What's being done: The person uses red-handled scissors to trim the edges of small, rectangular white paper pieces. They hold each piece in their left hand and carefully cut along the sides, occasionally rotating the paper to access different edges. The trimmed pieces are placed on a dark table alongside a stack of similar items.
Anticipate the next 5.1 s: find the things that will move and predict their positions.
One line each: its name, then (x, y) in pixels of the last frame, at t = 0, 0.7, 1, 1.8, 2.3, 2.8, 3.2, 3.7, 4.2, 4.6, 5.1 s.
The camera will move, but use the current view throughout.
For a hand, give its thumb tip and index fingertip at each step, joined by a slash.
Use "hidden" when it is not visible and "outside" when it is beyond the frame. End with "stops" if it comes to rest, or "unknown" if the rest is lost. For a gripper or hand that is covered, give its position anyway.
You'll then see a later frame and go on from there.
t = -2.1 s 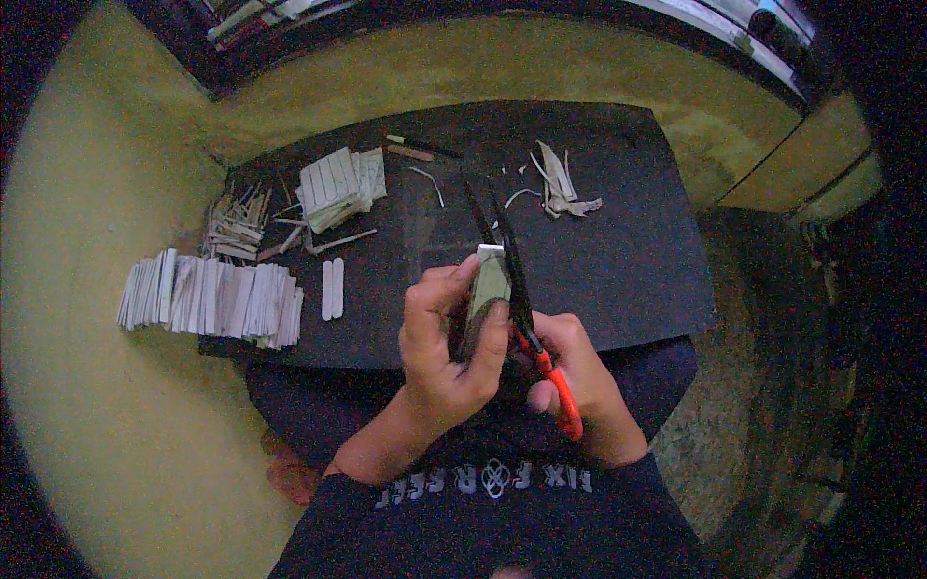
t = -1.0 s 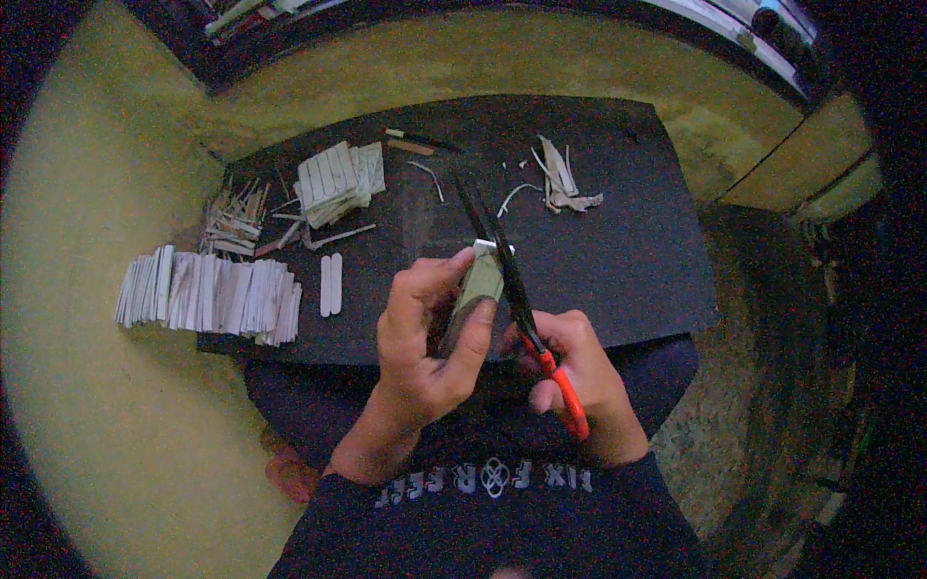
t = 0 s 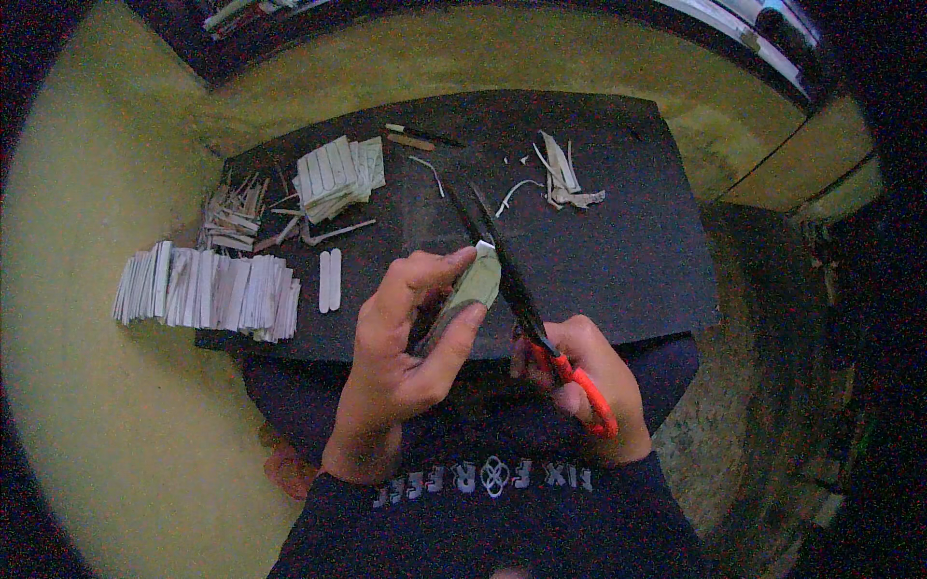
red-handled scissors: (536, 330) (542, 333) (536, 327) (531, 331) (532, 328) (533, 326) (534, 325) (538, 315) (526, 310) (529, 321) (530, 327)
white paper piece with oval outline: (462, 298) (467, 298) (469, 295) (453, 299) (449, 295) (443, 293) (439, 293) (442, 291) (425, 273) (426, 296) (434, 307)
left hand: (474, 309)/(463, 258) (479, 310)/(469, 258) (483, 308)/(473, 255) (464, 313)/(463, 261) (463, 308)/(465, 261) (457, 309)/(454, 269) (456, 306)/(454, 269) (445, 331)/(440, 234) (445, 267)/(443, 251) (455, 279)/(448, 275) (470, 289)/(460, 287)
right hand: (562, 415)/(521, 362) (554, 417)/(529, 359) (557, 413)/(521, 341) (541, 414)/(524, 362) (545, 407)/(534, 362) (537, 408)/(541, 363) (533, 405)/(542, 365) (530, 394)/(542, 357) (507, 373)/(532, 347) (519, 401)/(523, 350) (530, 418)/(521, 337)

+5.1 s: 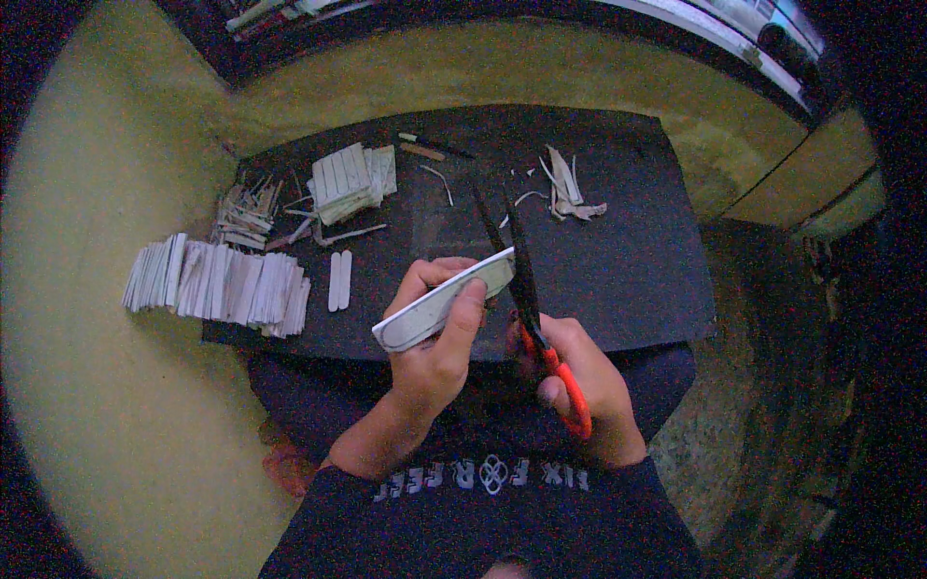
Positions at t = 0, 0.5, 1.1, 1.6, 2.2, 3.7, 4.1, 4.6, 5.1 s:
white paper piece with oval outline: (445, 301) (438, 296) (435, 288) (431, 281) (424, 274) (420, 271) (418, 257) (420, 251) (428, 257)
left hand: (478, 286)/(468, 284) (476, 281)/(466, 278) (474, 272)/(467, 269) (467, 271)/(461, 267) (463, 272)/(454, 268) (459, 268)/(452, 266) (452, 257)/(446, 257) (454, 256)/(457, 258) (465, 266)/(468, 267)
right hand: (532, 404)/(523, 335) (536, 398)/(527, 351) (532, 397)/(539, 353) (528, 394)/(538, 357) (524, 393)/(540, 362) (523, 398)/(522, 354) (522, 400)/(520, 354) (531, 396)/(515, 348) (528, 399)/(525, 344)

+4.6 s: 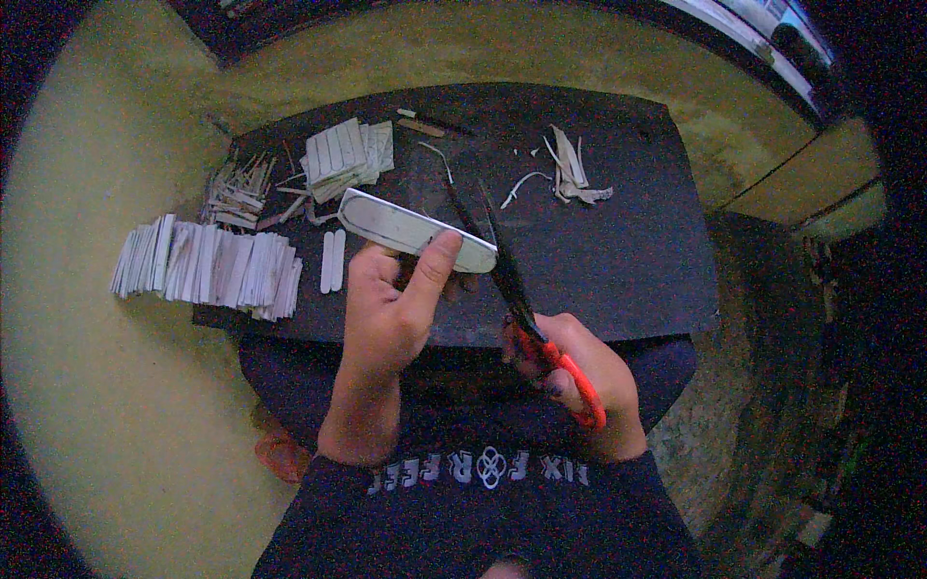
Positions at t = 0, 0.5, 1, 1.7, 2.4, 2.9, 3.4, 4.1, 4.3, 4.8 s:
white paper piece with oval outline: (416, 233) (424, 240) (424, 229) (442, 202) (445, 210) (453, 199) (454, 197) (451, 194) stops
left hand: (453, 239)/(457, 241) (465, 250)/(468, 251) (464, 242)/(461, 238) (473, 247)/(367, 183) (486, 254)/(371, 196) (480, 248)/(392, 175) (474, 248)/(397, 168) (471, 245)/(395, 165) stops
right hand: (535, 395)/(516, 340) (530, 398)/(527, 335) (528, 397)/(518, 339) (542, 393)/(524, 327) (536, 391)/(531, 322) (521, 381)/(527, 338) (516, 380)/(526, 339) (515, 385)/(528, 348) (514, 385)/(529, 344) (506, 380)/(528, 346)

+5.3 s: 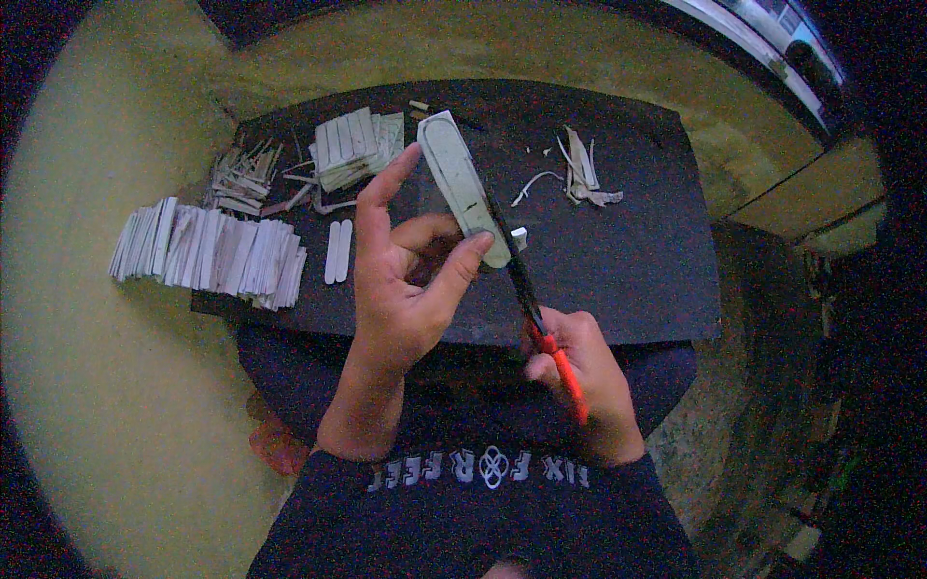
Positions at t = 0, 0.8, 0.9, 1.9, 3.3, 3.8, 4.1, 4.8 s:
white paper piece with oval outline: (463, 188) (475, 225) (478, 228) (481, 228) (509, 275) stops
left hand: (481, 240)/(406, 156) (474, 235)/(442, 178) (474, 236)/(447, 183) (482, 240)/(426, 163) (496, 255)/(458, 214) stops
right hand: (510, 375)/(531, 345) (536, 401)/(532, 348) (541, 400)/(532, 349) (514, 393)/(520, 334) (521, 403)/(520, 334) (519, 403)/(519, 337) (513, 397)/(524, 340) (513, 394)/(529, 339)

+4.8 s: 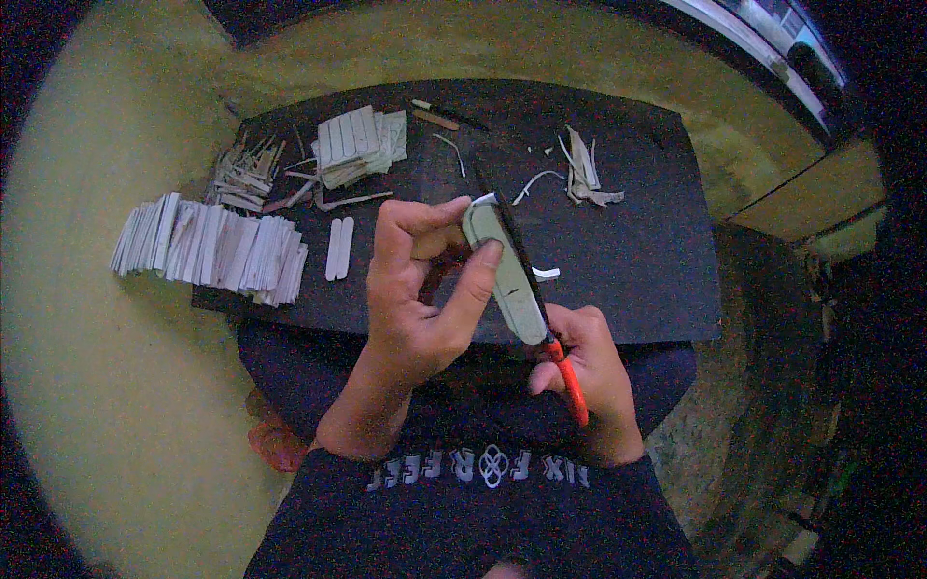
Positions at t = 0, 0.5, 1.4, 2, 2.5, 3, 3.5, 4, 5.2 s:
white paper piece with oval outline: (505, 268) (526, 297) (512, 297) (510, 296) (516, 308) (506, 306) (497, 305) (488, 303) (473, 302)
left hand: (492, 252)/(457, 210) (517, 283)/(494, 239) (505, 278)/(489, 230) (507, 275)/(494, 226) (511, 288)/(500, 238) (505, 287)/(498, 234) (503, 280)/(484, 236) (497, 278)/(485, 247) (489, 277)/(484, 247)
right hand: (512, 393)/(529, 339) (541, 404)/(521, 315) (522, 403)/(524, 331) (532, 405)/(523, 322) (543, 409)/(519, 306) (523, 410)/(516, 318) (522, 406)/(531, 332) (532, 398)/(534, 340) (537, 393)/(541, 344)

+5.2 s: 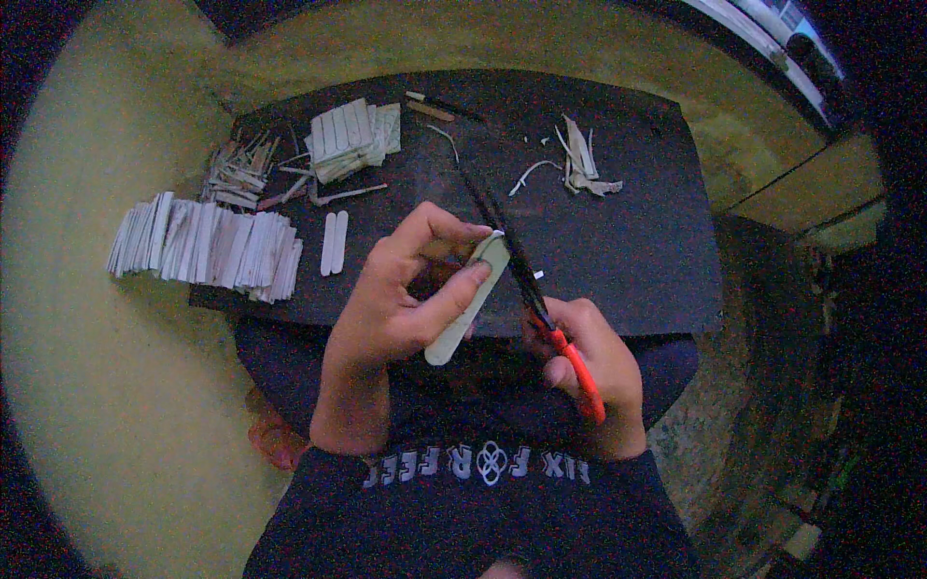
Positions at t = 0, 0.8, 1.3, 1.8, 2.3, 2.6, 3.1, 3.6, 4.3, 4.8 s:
white paper piece with oval outline: (468, 297) (474, 263) (467, 293) (451, 285) (445, 278) (447, 281) (449, 281) (442, 273) (445, 231) (447, 234)
left hand: (484, 271)/(478, 240) (517, 260)/(496, 232) (504, 262)/(500, 271) (496, 257)/(491, 263) (492, 257)/(482, 266) (496, 259)/(486, 269) (494, 262)/(487, 268) (489, 263)/(479, 272) (497, 244)/(500, 237) (495, 251)/(498, 241)
right hand: (534, 390)/(539, 339) (514, 361)/(535, 313) (537, 401)/(521, 304) (525, 393)/(526, 324) (536, 390)/(525, 317) (540, 392)/(519, 307) (535, 384)/(525, 298) (527, 382)/(529, 324) (518, 357)/(530, 313) (525, 364)/(528, 306)

